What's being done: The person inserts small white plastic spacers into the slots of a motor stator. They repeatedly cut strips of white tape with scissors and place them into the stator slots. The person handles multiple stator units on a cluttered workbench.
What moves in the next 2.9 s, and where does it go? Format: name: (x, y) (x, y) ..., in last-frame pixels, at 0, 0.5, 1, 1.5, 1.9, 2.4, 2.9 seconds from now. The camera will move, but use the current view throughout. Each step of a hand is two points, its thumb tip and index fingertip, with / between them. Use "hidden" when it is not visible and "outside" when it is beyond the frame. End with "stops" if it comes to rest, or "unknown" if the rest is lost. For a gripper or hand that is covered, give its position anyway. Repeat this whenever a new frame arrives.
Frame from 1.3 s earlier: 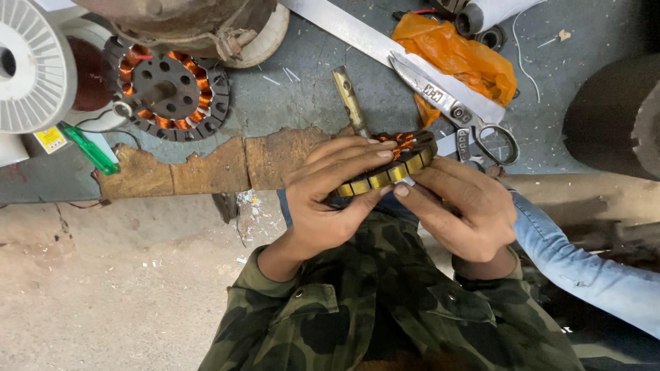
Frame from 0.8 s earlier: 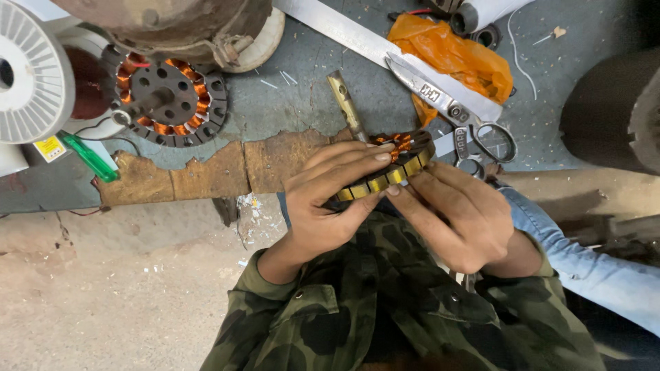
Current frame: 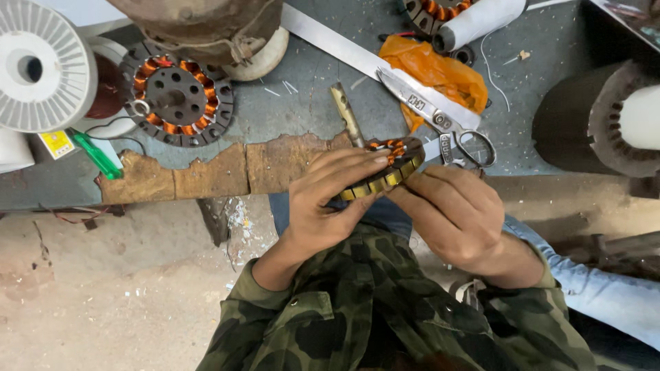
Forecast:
copper-wound stator with shaft and yellow rim: (375, 171) (373, 160) (372, 194) (374, 185) (372, 182) (370, 178) (375, 160)
small white plastic spacer: hidden hidden hidden hidden hidden (387, 176) (394, 159)
left hand: (375, 193)/(377, 163) (374, 182)/(379, 149) (383, 221)/(366, 169) (382, 214)/(367, 174) (382, 212)/(365, 169) (387, 211)/(361, 155) (388, 190)/(363, 132)
right hand: (411, 201)/(392, 181) (411, 188)/(391, 166) (390, 200)/(392, 166) (382, 199)/(393, 174) (386, 191)/(391, 170) (390, 187)/(400, 163) (380, 187)/(401, 175)

